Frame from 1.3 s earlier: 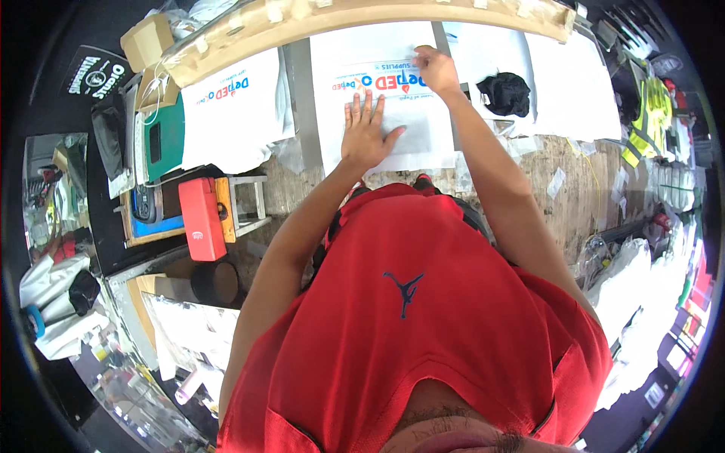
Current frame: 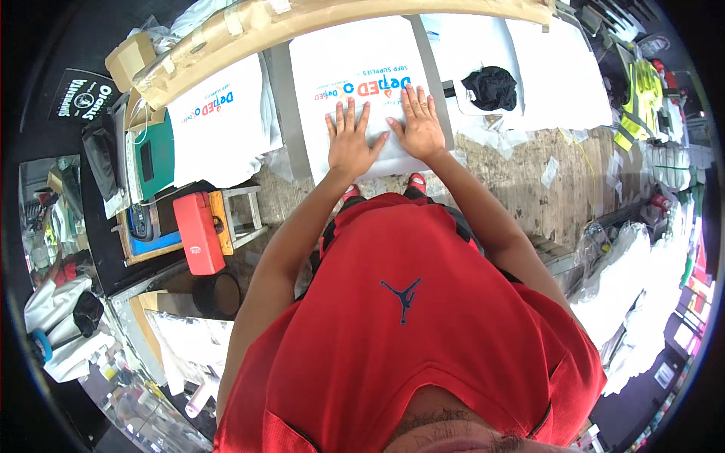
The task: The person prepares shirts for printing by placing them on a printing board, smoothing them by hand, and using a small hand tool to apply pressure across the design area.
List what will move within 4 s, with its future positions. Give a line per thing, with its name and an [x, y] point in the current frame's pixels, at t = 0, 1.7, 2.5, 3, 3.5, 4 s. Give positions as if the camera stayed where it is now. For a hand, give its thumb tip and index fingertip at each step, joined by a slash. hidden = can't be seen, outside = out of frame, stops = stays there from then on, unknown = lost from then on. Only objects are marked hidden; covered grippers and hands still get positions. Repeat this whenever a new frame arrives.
red heat press upper platen with handle: [328, 14] [328, 14] outside outside [350, 44] [354, 67]

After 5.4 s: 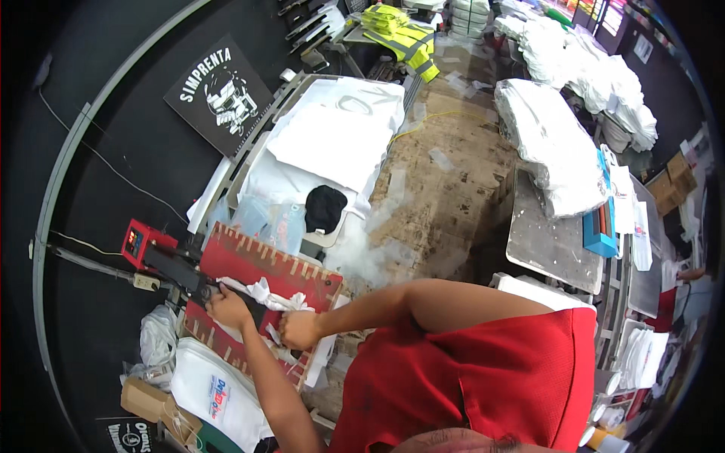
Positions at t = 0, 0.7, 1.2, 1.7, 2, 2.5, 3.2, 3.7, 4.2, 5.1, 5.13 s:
black cloth: [325, 210] [325, 210] [325, 210] [319, 210] [326, 214] [324, 210] [304, 307] [264, 325] [252, 336] [250, 331] [264, 336]
left hand: [222, 283]/[220, 297] [226, 295]/[222, 296] [242, 296]/[225, 291] [242, 303]/[223, 295] [239, 305]/[222, 295] [271, 297]/[264, 290] [281, 302]/[282, 295] [247, 327]/[254, 315] [230, 332]/[238, 314] [249, 311]/[241, 310] [239, 318]/[231, 319]
right hand: [292, 343]/[293, 337] [295, 343]/[296, 337] [295, 338]/[298, 332] [328, 223]/[313, 206] [335, 221]/[324, 218] [341, 187]/[330, 187] [290, 258]/[297, 271] [285, 340]/[260, 297] [279, 355]/[240, 304] [275, 336]/[252, 311] [285, 341]/[265, 318]

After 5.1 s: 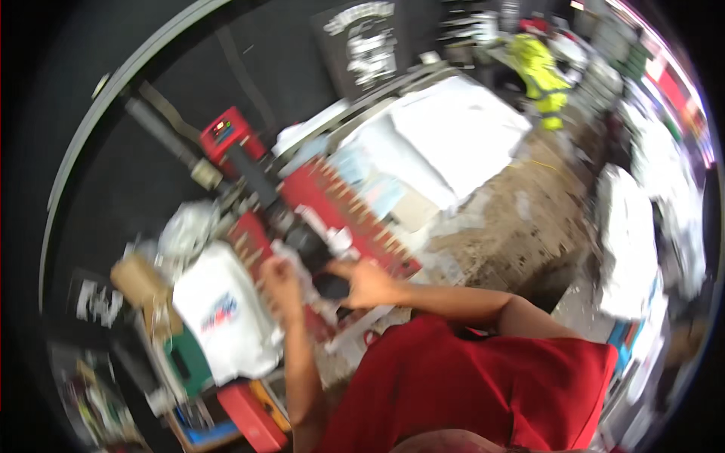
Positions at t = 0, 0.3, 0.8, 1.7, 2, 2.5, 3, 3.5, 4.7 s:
black cloth: [331, 283] [344, 306] [336, 316] [347, 315] [342, 310] [331, 319] [430, 306] [428, 299] hidden
left hand: [303, 252]/[294, 249] [298, 237]/[273, 241] [294, 245]/[277, 249] [300, 235]/[283, 244] [300, 229]/[292, 241] [283, 228]/[278, 241] [344, 357]/[354, 358] [341, 349]/[343, 349] [378, 323]/[365, 314]
right hand: [345, 297]/[336, 266] [348, 317]/[337, 294] [344, 329]/[326, 309] [357, 324]/[344, 301] [348, 316]/[340, 293] [340, 327]/[327, 294] [425, 311]/[418, 297] [423, 303]/[421, 294] [380, 261]/[367, 249]

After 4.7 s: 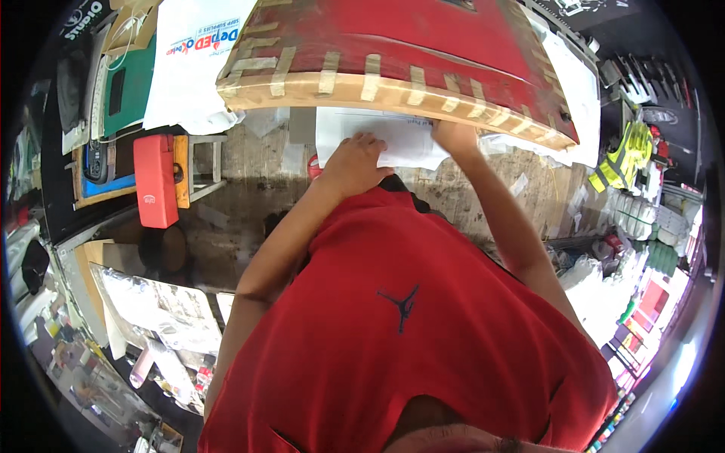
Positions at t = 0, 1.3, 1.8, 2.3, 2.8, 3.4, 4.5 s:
black cloth: hidden [372, 105] [364, 70] [360, 87] [407, 112] [424, 95] [454, 131]
left hand: [389, 167]/[382, 146] [383, 178]/[372, 148] [376, 181]/[371, 158] [359, 186]/[362, 164] [324, 179]/[323, 165] [371, 180]/[369, 168] [349, 180]/[352, 163]
right hand: [434, 111]/[435, 90] [364, 105]/[363, 96] [359, 74]/[355, 71] [356, 90]/[353, 87] [401, 112]/[397, 104] [416, 93]/[415, 79] [441, 124]/[435, 113]

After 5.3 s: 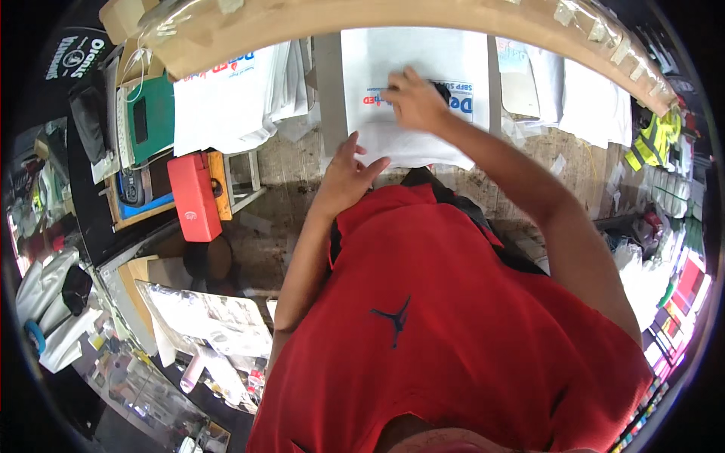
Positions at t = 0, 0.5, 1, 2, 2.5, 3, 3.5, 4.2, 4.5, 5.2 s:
white tote bag with DepED logo: [413, 93] [413, 93] [413, 93] [413, 93] [413, 93] [413, 93] [413, 93] [413, 93] [413, 100] [213, 76]
black cloth: [436, 94] [414, 81] [459, 107] [397, 98] [436, 73] [507, 96] [544, 184] [529, 96] stops
clear transfer film: [418, 100] [418, 100] [418, 100] [409, 101] [410, 82] [480, 70] [532, 166] hidden hidden hidden
left hand: [385, 162]/[361, 138] [384, 154]/[355, 131] [373, 151]/[353, 135] [360, 136]/[350, 119] [367, 142]/[355, 124] [399, 126]/[384, 99] [499, 136]/[495, 94] [347, 149]/[350, 143] [367, 179]/[369, 165] [201, 129]/[210, 138]
right hand: [397, 98]/[387, 90] [370, 91]/[360, 80] [437, 108]/[429, 99] [378, 109]/[372, 94] [418, 71]/[419, 57] [513, 76]/[517, 70] [560, 169]/[561, 169] [530, 148]/[521, 154] [461, 161]/[459, 159] [270, 94]/[274, 90]

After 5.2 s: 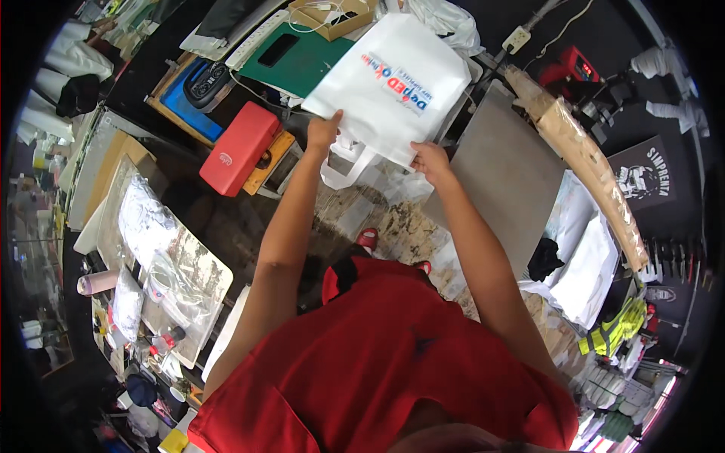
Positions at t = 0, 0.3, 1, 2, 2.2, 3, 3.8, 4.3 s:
white tote bag with DepED logo: [391, 88] [388, 89] [402, 87] [442, 113] stops
plain white tote bag: [586, 272] [586, 272] [586, 272] [586, 272] [588, 283] [597, 311] [555, 316] [500, 233]
left hand: [348, 110]/[343, 122] [338, 111]/[327, 110] [338, 87]/[338, 89] [402, 268]/[388, 256] [424, 277]/[409, 265] [570, 284]/[557, 289] [503, 274]/[509, 269] [442, 181]/[437, 185]
right hand: [414, 140]/[413, 140] [401, 132]/[405, 142] [409, 210]/[406, 198] [548, 284]/[540, 287] [552, 277]/[539, 293] [584, 298]/[584, 294] [502, 321]/[507, 310] [500, 249]/[502, 247]

